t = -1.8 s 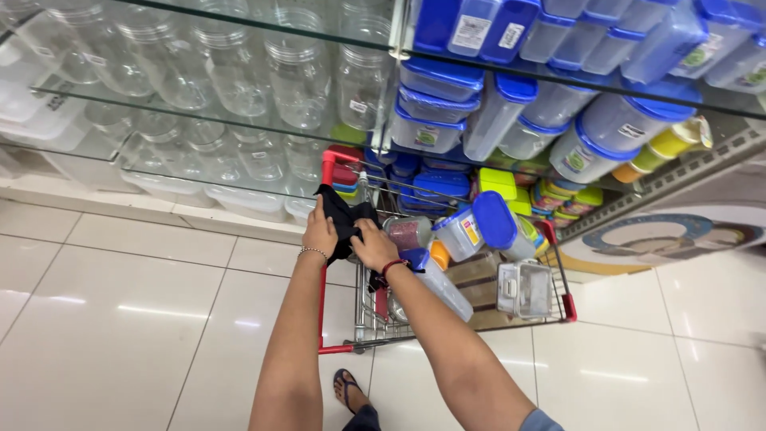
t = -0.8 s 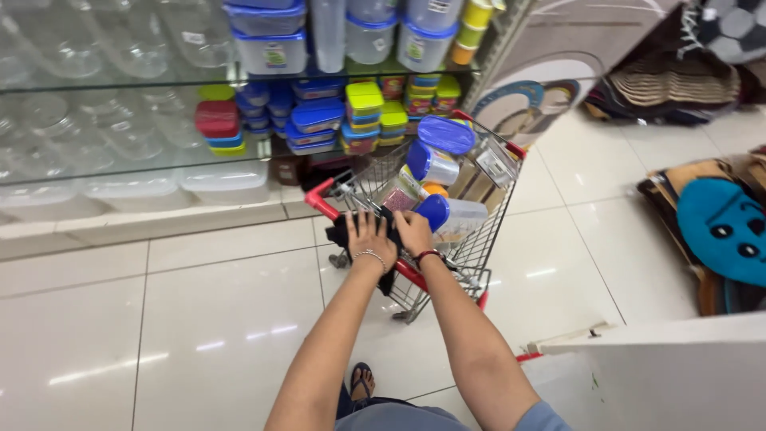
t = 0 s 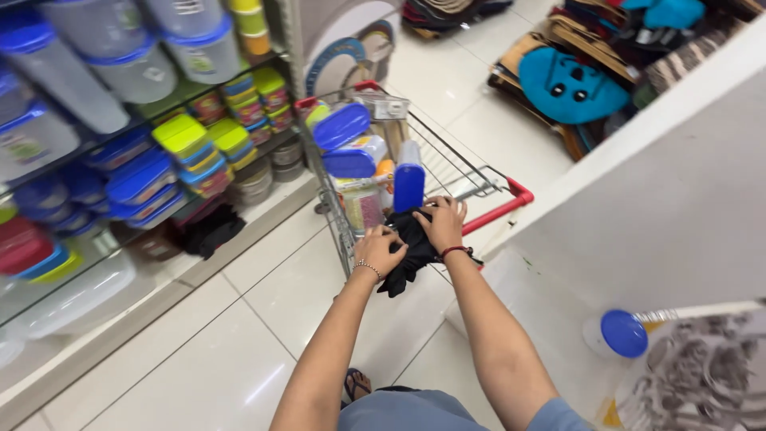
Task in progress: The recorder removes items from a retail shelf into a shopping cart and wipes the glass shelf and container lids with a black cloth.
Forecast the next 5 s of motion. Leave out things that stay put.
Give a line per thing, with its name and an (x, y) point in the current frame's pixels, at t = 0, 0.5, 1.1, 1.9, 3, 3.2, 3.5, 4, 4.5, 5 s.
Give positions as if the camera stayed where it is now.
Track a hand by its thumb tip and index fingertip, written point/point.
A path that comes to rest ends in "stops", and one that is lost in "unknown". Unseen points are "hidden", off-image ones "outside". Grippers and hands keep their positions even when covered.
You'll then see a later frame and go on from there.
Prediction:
black cloth: (409, 249) (431, 174) (242, 6) hidden outside outside outside outside outside outside
left hand: (408, 249)/(402, 247) (436, 199)/(400, 146) (213, 39)/(238, 45) unknown
right hand: (414, 215)/(421, 210) (462, 136)/(452, 135) outside unknown

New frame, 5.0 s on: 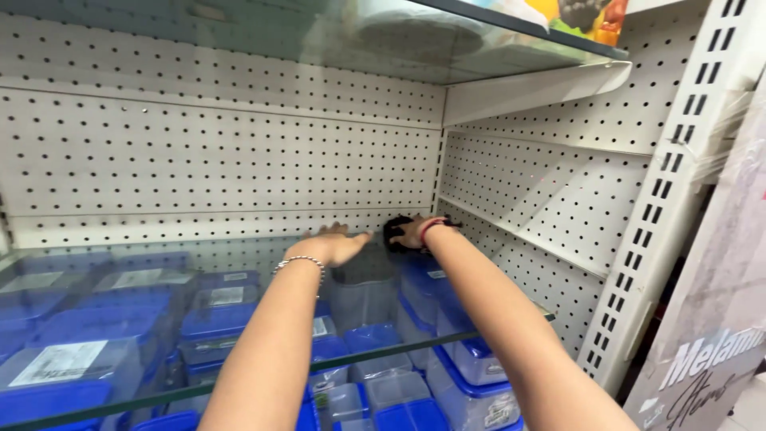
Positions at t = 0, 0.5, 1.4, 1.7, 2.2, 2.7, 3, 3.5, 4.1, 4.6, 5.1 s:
black cloth: (401, 235) (446, 239) (276, 295) (127, 277) (323, 243) (493, 267) (307, 249) (10, 304) (462, 271) (70, 309) (225, 334)
left hand: (366, 236)/(343, 223) (347, 230)/(318, 223) (46, 319)/(44, 297) (5, 279)/outside (15, 283)/outside (25, 307)/(10, 286) outside outside outside outside outside
right hand: (388, 242)/(395, 227) (432, 247)/(444, 234) (228, 316)/(268, 283) (57, 307)/(76, 279) (295, 264)/(296, 246) (434, 248)/(461, 239) (268, 248)/(286, 232) outside (419, 274)/(437, 256) (20, 349)/(44, 315) (218, 365)/(207, 340)

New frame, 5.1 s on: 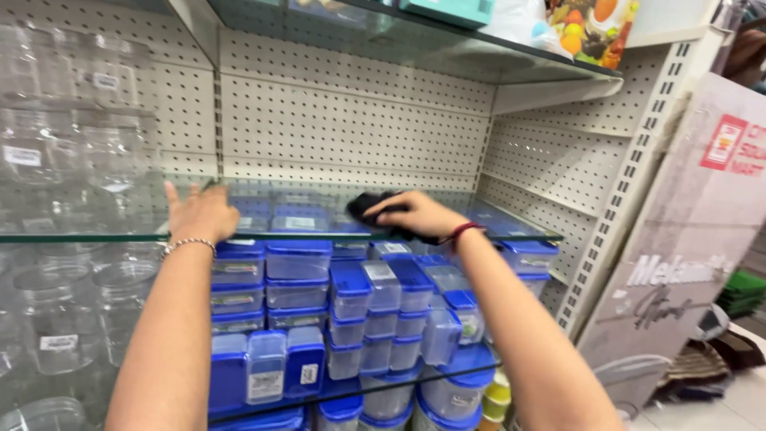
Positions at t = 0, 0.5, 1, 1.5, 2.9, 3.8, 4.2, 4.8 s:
black cloth: (381, 212) (457, 219) (416, 227) (410, 234) (454, 212) (290, 221) (286, 204) (294, 202)
left hand: (226, 208)/(220, 189) (321, 200)/(310, 190) (343, 209)/(326, 195) (341, 211)/(323, 200) (354, 206)/(336, 200) (249, 218)/(239, 215) (248, 205)/(235, 208) (259, 204)/(245, 207)
right hand: (381, 224)/(369, 217) (470, 186)/(459, 184) (413, 197)/(413, 194) (392, 230)/(382, 206) (439, 207)/(439, 190) (268, 213)/(263, 192) (261, 201)/(256, 183) (268, 198)/(262, 179)

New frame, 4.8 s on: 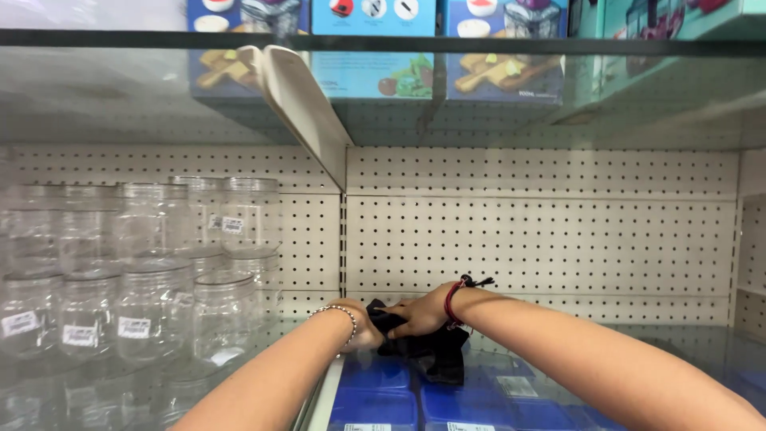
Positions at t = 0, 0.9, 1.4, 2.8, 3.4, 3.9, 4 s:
black cloth: (421, 342) (651, 344) (751, 343) (722, 344) (472, 351) outside outside
left hand: (376, 344)/(360, 345) (578, 336)/(511, 314) (667, 332)/(589, 310) (473, 338)/(432, 310) (401, 333)/(389, 312) stops
right hand: (388, 338)/(383, 307) (629, 337)/(603, 312) (735, 334)/(706, 301) (703, 333)/(708, 306) (455, 349)/(444, 307) outside outside

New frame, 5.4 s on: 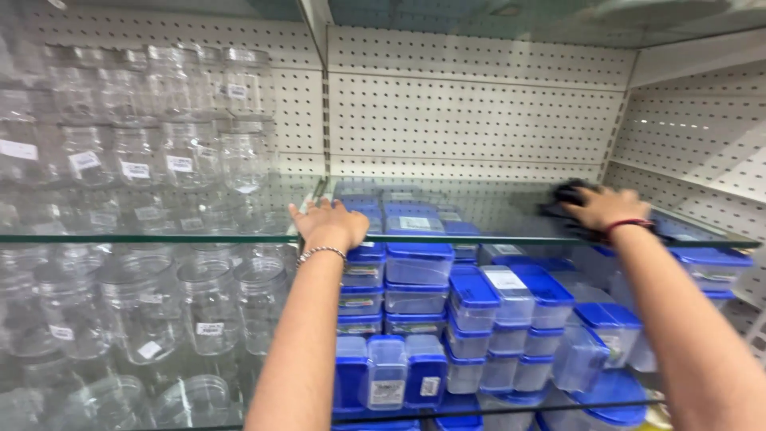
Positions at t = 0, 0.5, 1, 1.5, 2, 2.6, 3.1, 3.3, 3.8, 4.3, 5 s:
black cloth: (574, 206) (446, 199) (433, 224) (706, 305) outside outside outside outside outside outside outside
left hand: (352, 213)/(335, 200) (365, 203)/(345, 199) (386, 201)/(354, 194) (532, 275)/(462, 245) outside outside outside outside outside outside outside
right hand: (562, 208)/(576, 187) (426, 203)/(436, 181) (422, 220)/(409, 191) (703, 294)/(694, 256) outside outside outside outside outside outside outside

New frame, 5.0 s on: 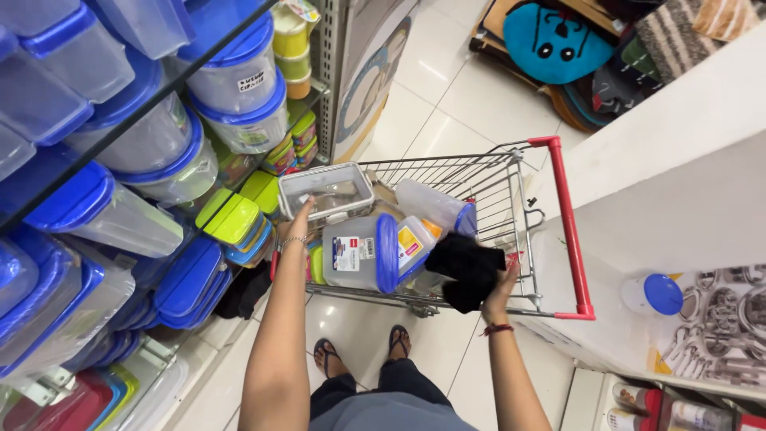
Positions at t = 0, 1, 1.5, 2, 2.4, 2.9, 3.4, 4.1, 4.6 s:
black cloth: (464, 269) (294, 209) (343, 226) (366, 226) (379, 215) (408, 225) (407, 221) (386, 203) (413, 218)
clear container with white-clasp lid: (326, 194) (374, 166) (312, 165) (335, 174) (348, 168) (387, 160) (393, 155) (474, 165) (501, 189)
left hand: (315, 199)/(311, 212) (294, 197)/(285, 180) (225, 217)/(197, 178) (246, 186)/(233, 198) (220, 165)/(245, 182) (311, 184)/(276, 155) (254, 154)/(262, 125) (295, 149)/(317, 148) (458, 234)/(415, 166)
right hand: (514, 268)/(501, 254) (293, 225)/(273, 181) (357, 170)/(366, 149) (377, 192)/(386, 163) (397, 183)/(397, 164) (441, 149)/(414, 127) (439, 145)/(403, 129) (430, 175)/(406, 166) (425, 172)/(406, 181)

